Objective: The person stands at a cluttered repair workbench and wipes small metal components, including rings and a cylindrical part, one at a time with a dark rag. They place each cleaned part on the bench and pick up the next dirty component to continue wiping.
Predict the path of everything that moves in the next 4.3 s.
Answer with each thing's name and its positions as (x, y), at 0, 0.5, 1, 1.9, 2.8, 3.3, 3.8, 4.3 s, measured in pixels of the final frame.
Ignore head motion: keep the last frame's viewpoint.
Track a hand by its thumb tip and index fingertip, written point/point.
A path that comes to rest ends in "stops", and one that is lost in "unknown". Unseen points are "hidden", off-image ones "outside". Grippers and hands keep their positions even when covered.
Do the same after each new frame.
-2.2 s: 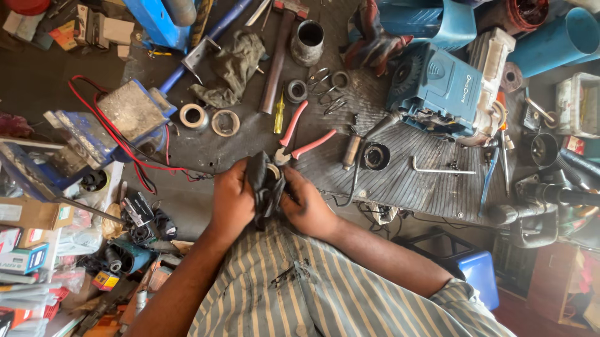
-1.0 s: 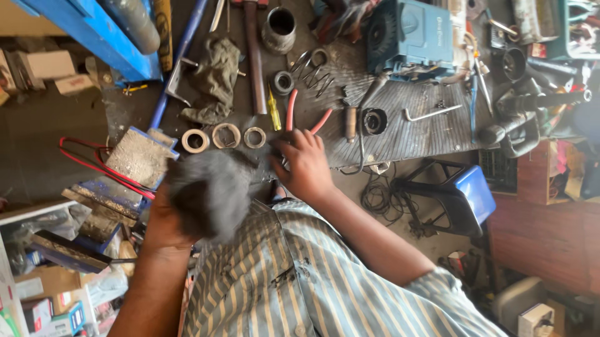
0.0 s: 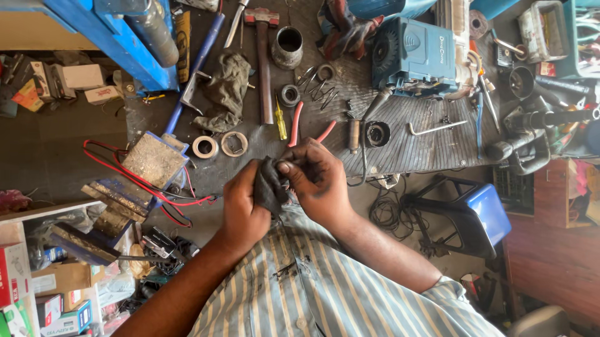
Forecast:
dark wiping rag: (268, 187) (271, 186) (260, 167) (289, 189) (282, 154) (277, 154) (297, 150) (265, 170)
flat metal washer: (283, 169) (289, 176) (293, 173) (306, 176) (350, 161) (367, 156) (371, 152) (354, 160)
left hand: (271, 178)/(268, 176) (272, 172)/(275, 176) (263, 175)/(260, 154) (291, 186)/(294, 178) (256, 180)/(255, 157) (288, 134)/(283, 125) (304, 145)/(303, 117) (261, 143)/(247, 157)
right hand: (283, 165)/(286, 163) (292, 175)/(292, 171) (304, 172)/(302, 172) (311, 175)/(312, 171) (363, 156)/(360, 155) (381, 152)/(379, 148) (384, 146)/(382, 145) (365, 153)/(362, 153)

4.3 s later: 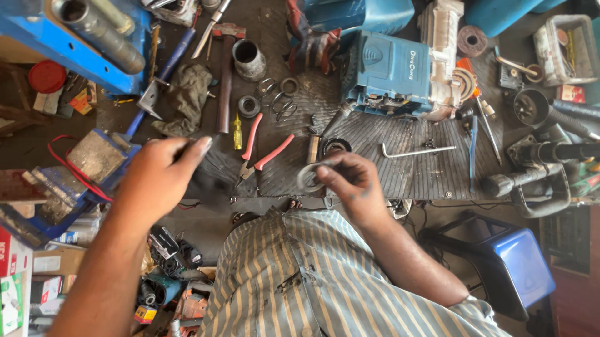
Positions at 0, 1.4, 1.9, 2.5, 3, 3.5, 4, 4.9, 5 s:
dark wiping rag: (212, 178) (261, 204) (199, 189) (193, 223) (197, 225) (199, 225) (207, 211) (250, 178) (255, 186)
flat metal washer: (311, 178) (271, 173) (237, 171) (227, 193) (219, 212) (228, 211) (231, 200) hidden hidden
left hand: (206, 150)/(197, 163) (268, 200)/(263, 197) (152, 179)/(182, 168) (182, 215)/(197, 195) (195, 211)/(198, 197) (199, 214)/(203, 202) (201, 203)/(213, 193) (247, 177)/(245, 161) (243, 184)/(243, 169)
right hand: (322, 171)/(320, 171) (275, 169)/(274, 169) (237, 173)/(240, 171) (210, 222)/(214, 208) (211, 223)/(213, 214) (223, 220)/(230, 226) (229, 219)/(232, 212) (270, 174)/(279, 179) (270, 182)/(279, 183)

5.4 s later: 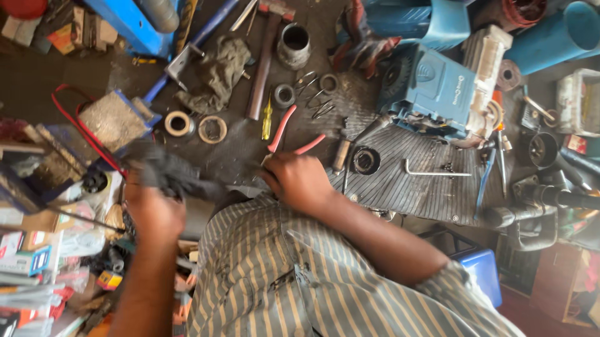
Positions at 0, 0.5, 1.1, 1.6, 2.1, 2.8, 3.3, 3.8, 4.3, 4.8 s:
dark wiping rag: (169, 175) (197, 196) (184, 189) (219, 199) (252, 180) (256, 188) (268, 197) (278, 210) (249, 218) (205, 269)
thick dark steel bushing: (328, 82) (328, 82) (329, 83) (350, 90) (295, 179) (260, 191) (272, 196) (287, 206) (253, 202) (222, 239)
left hand: (155, 159)/(167, 159) (171, 179)/(187, 174) (132, 178)/(170, 160) (202, 179)/(225, 170) (269, 189)/(264, 164) (261, 197)/(256, 187) (268, 199)/(260, 191) (278, 211)/(271, 200) (233, 223)/(237, 210) (196, 275)/(193, 253)
right hand: (259, 174)/(270, 170) (232, 223)/(220, 179) (343, 97)/(331, 70) (349, 108)/(347, 73) (294, 197)/(295, 161) (297, 195)/(293, 179) (331, 189)/(319, 180) (299, 217)/(304, 198) (281, 230)/(276, 204) (216, 282)/(224, 246)

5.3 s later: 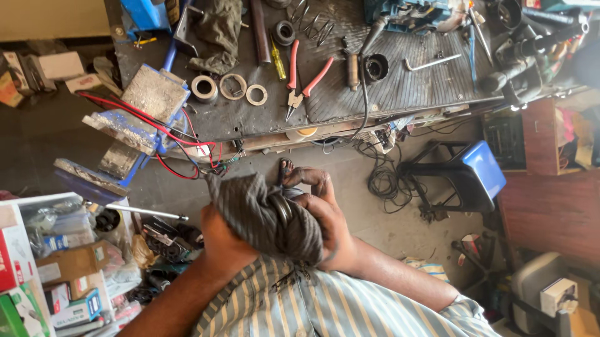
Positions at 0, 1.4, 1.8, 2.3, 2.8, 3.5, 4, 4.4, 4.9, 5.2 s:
dark wiping rag: (265, 217) (313, 175) (341, 143) (355, 134) (348, 130) (362, 142) (348, 136) (366, 119) (351, 112) (367, 123)
thick dark steel bushing: (280, 208) hidden hidden hidden (351, 120) (343, 123) (337, 126) (318, 141) (320, 122) (343, 131)
left hand: (276, 219)/(261, 195) (287, 182)/(272, 166) (332, 141)/(327, 119) (334, 133)/(325, 120) (344, 131)/(339, 119) (357, 137)/(343, 128) (330, 126)/(328, 127) (314, 127)/(317, 121) (318, 122)/(313, 115) (353, 134)/(335, 125)
right hand: (282, 237)/(287, 210) (320, 184)/(320, 156) (340, 146)/(341, 130) (365, 138)/(363, 116) (363, 135)/(358, 118) (366, 143)/(366, 125) (361, 147)/(355, 123) (407, 121)/(364, 110) (372, 118)/(344, 99) (393, 108)/(350, 95)

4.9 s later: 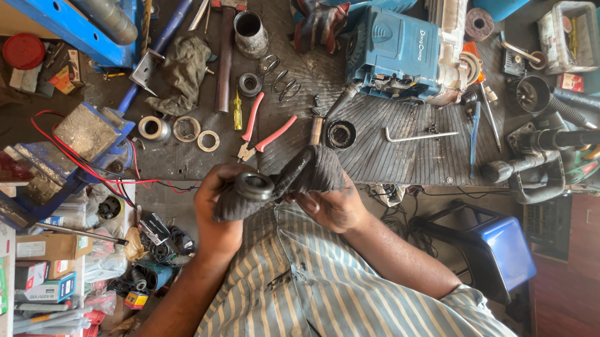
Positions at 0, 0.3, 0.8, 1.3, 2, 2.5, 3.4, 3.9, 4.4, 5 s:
dark wiping rag: (298, 178) (305, 197) (313, 174) (309, 165) (297, 165) (279, 162) (250, 190) (245, 198) (205, 207) (227, 197)
thick dark steel bushing: (253, 185) (275, 201) (285, 187) (278, 174) (224, 176) (244, 175) (223, 193) (217, 199) (211, 206) hidden
left hand: (250, 185)/(247, 177) (280, 208)/(252, 198) (268, 204)/(267, 199) (283, 192)/(260, 158) (203, 196)/(233, 177) (246, 191)/(231, 152) (214, 215)/(218, 172) (210, 236)/(204, 198) (189, 176)/(210, 183) (210, 209)/(210, 179)
right hand: (322, 188)/(305, 159) (341, 185)/(307, 158) (343, 155)/(300, 163) (333, 153)/(292, 152) (333, 157)/(302, 156) (276, 183)/(269, 161) (242, 210)/(238, 202) (242, 203)/(233, 209) (230, 221)/(223, 202) (239, 205)/(247, 205)

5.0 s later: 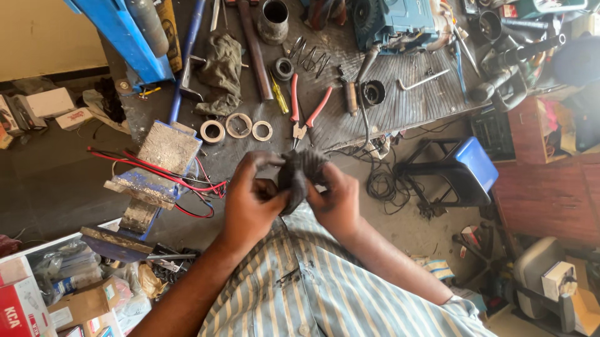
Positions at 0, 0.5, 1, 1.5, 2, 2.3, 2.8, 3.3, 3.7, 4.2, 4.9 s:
dark wiping rag: (298, 175) (298, 163) (316, 135) (338, 124) (348, 116) (349, 129) (348, 128) (341, 139) (339, 122) (334, 125) (287, 164)
thick dark steel bushing: hidden hidden hidden hidden hidden hidden hidden (350, 120) (346, 114) (341, 107) (286, 153)
left hand: (289, 189)/(281, 163) (286, 176)/(286, 157) (304, 154)/(301, 136) (327, 123)/(340, 120) (339, 138)/(334, 112) (330, 138)/(327, 135) (344, 140)/(331, 124) (330, 130)/(332, 128) (331, 124)/(326, 122) (326, 129)/(325, 125) (280, 160)/(282, 148)
right hand: (307, 179)/(315, 177) (299, 182)/(297, 161) (322, 143)/(314, 138) (353, 127)/(344, 109) (362, 132)/(342, 114) (363, 134)/(351, 120) (358, 116)/(346, 123) (357, 129)/(354, 116) (353, 117)/(342, 105) (350, 115)/(338, 111) (357, 102)/(348, 109)

